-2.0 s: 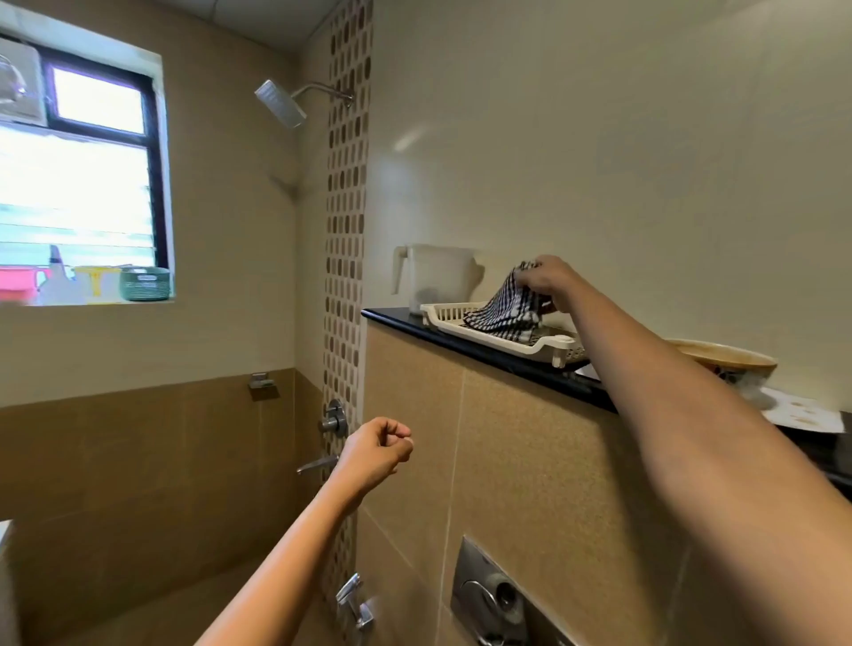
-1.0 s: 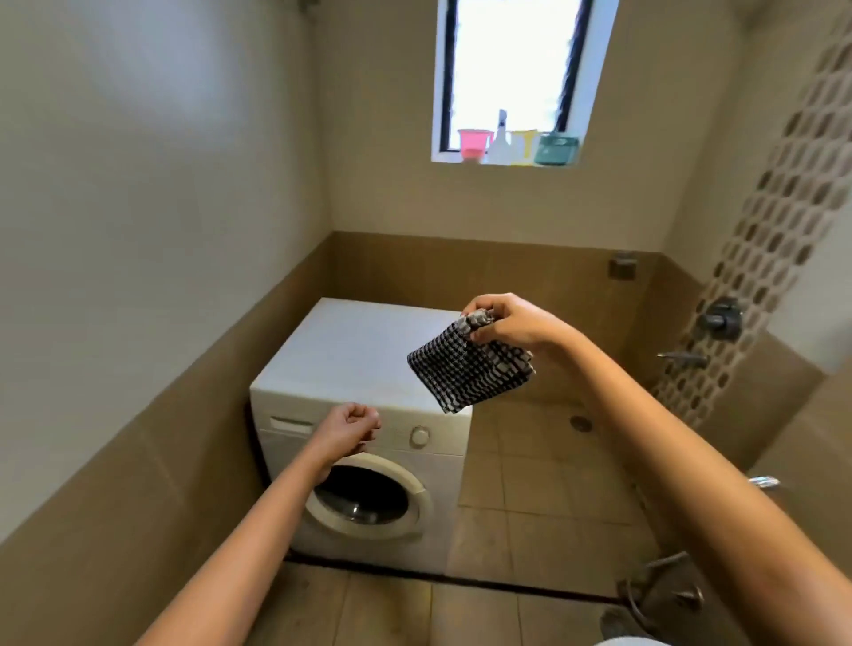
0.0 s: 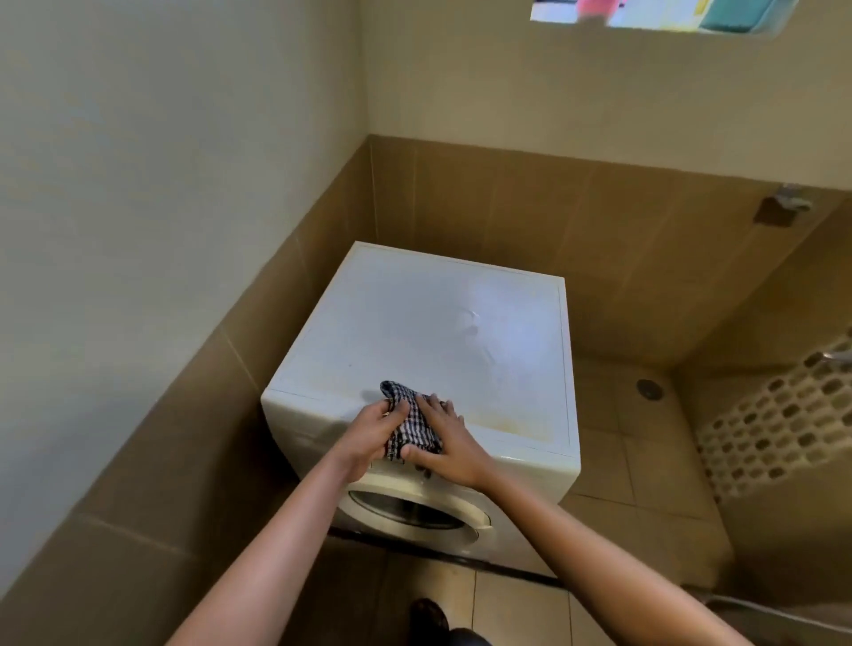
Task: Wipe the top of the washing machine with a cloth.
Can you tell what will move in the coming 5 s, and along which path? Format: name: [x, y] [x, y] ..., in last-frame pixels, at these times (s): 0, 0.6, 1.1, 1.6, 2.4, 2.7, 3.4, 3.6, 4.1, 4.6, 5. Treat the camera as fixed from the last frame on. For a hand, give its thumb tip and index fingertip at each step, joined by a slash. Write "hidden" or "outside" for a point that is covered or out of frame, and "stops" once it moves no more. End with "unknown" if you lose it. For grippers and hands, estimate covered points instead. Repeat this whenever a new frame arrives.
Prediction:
black and white checkered cloth: [409, 424] [422, 385] [432, 388] [354, 377] [344, 352] [431, 371] [342, 362] [414, 384] [391, 362] [527, 399] [389, 343]
left hand: [413, 402]/[417, 408] [382, 372]/[391, 374] [339, 348]/[340, 345] [299, 342]/[300, 339] [307, 337]/[303, 340] [322, 341]/[305, 329] [321, 341]/[303, 328] [325, 341]/[307, 329] [335, 349]/[320, 332] stops
right hand: [400, 450]/[418, 394] [469, 340]/[452, 354] [436, 359]/[472, 362] [314, 387]/[340, 353] [312, 354]/[323, 332] [404, 372]/[420, 350] [317, 365]/[333, 341] [390, 383]/[410, 358] [361, 355]/[396, 336] [496, 377]/[542, 379] [359, 337]/[390, 318]

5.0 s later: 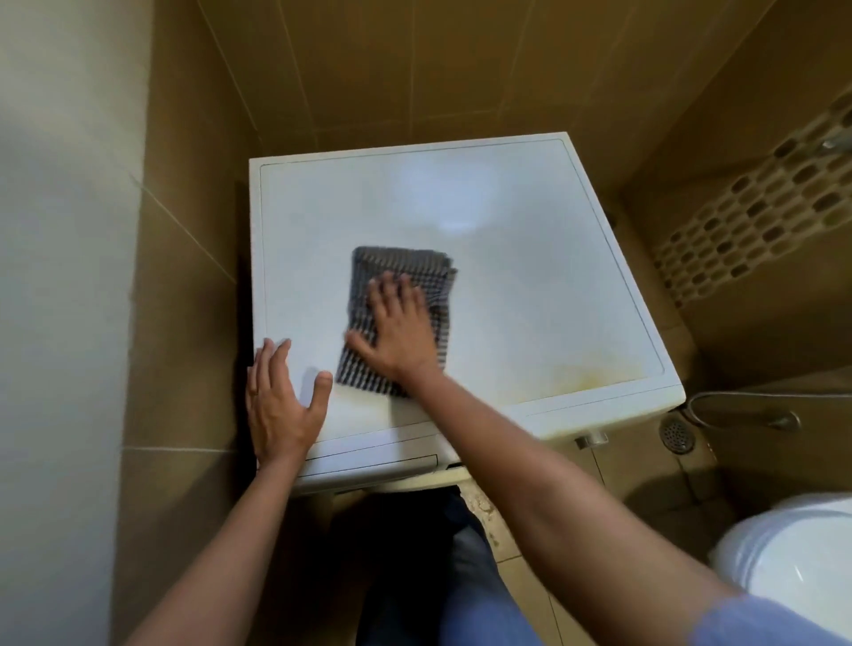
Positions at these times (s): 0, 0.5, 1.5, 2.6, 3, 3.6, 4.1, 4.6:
black and white checkered cloth: [397, 320] [533, 284] [521, 190] [510, 204] [360, 230] [460, 212] [304, 283] [536, 269]
left hand: [321, 369]/[287, 346] [318, 353]/[282, 340] [306, 249]/[276, 246] [299, 250]/[278, 248] [297, 258]/[277, 245] [290, 254]/[271, 244] [277, 262]/[256, 253] [317, 336]/[303, 331]
right hand: [351, 330]/[379, 280] [492, 280]/[520, 248] [491, 177]/[516, 160] [480, 189]/[514, 178] [329, 234]/[338, 195] [424, 196]/[468, 188] [279, 310]/[268, 266] [500, 265]/[524, 238]

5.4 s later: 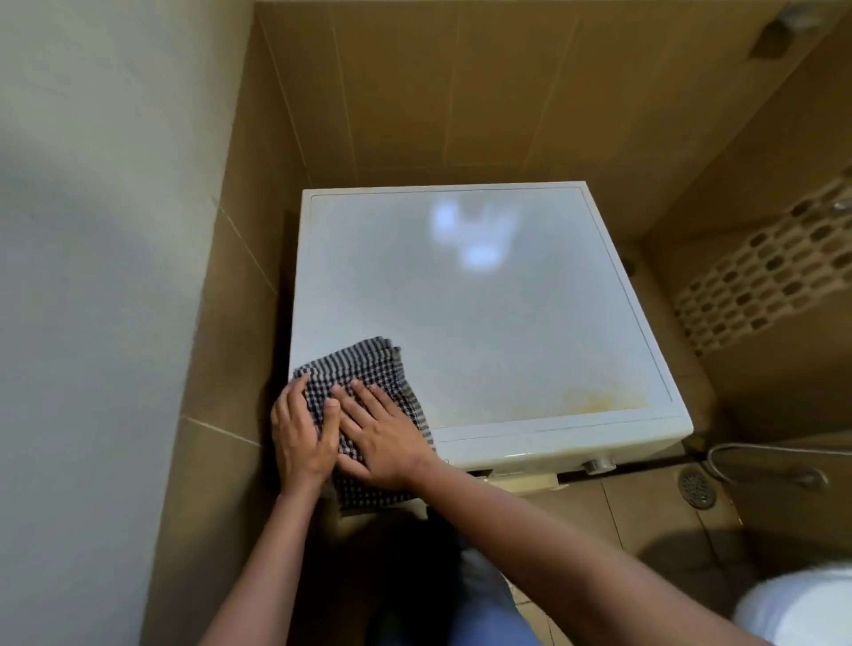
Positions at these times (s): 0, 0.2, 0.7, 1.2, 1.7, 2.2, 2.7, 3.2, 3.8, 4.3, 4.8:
black and white checkered cloth: [365, 421] [424, 414] [653, 402] [421, 450] [453, 456] [647, 425] [472, 384] [473, 399] [557, 295] [350, 273] [508, 214]
left hand: [328, 399]/[307, 383] [351, 409]/[323, 386] [356, 405]/[322, 382] [336, 403]/[323, 380] [381, 430]/[364, 406] [401, 429]/[387, 404] [330, 415]/[317, 399] [335, 397]/[320, 388] [328, 323]/[311, 313] [320, 279]/[297, 279] [336, 281]/[309, 274]
right hand: [336, 452]/[333, 397] [402, 440]/[394, 389] [624, 390]/[644, 364] [368, 485]/[403, 429] [458, 475]/[432, 468] [604, 451]/[627, 397] [434, 379]/[453, 341] [457, 416]/[435, 382] [526, 277]/[555, 262] [323, 277]/[313, 251] [484, 199]/[495, 183]

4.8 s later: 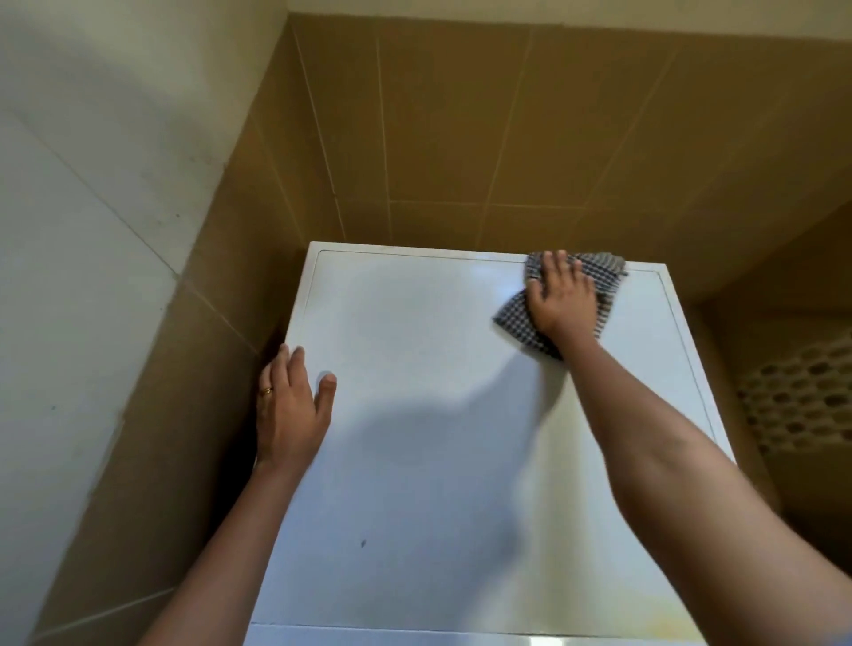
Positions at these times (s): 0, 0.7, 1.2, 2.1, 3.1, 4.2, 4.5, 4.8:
black and white checkered cloth: [562, 301] [494, 466] [344, 617] outside outside outside outside outside
left hand: [327, 375]/[297, 356] [296, 500]/[270, 482] [289, 612]/[257, 561] outside/[334, 608] outside/[360, 626] outside outside outside
right hand: [533, 280]/[550, 257] [448, 459]/[482, 416] outside/[296, 592] outside/[613, 630] outside outside unknown

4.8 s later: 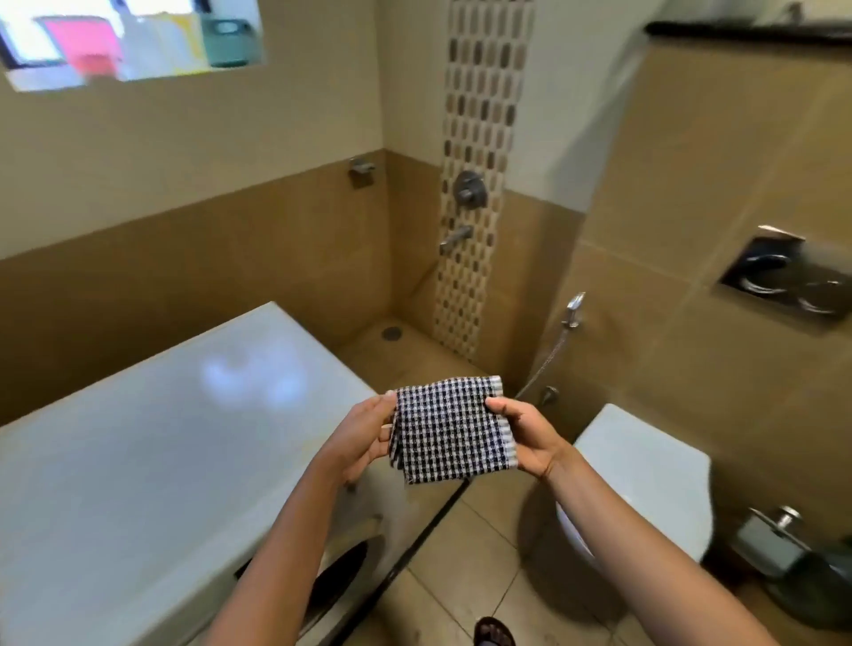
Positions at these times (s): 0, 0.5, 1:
black and white checkered cloth: [451, 429] [828, 195] outside
left hand: [399, 396]/[417, 406] [671, 287]/[674, 298] [798, 203]/[801, 219]
right hand: [473, 415]/[454, 415] outside/[851, 177] outside

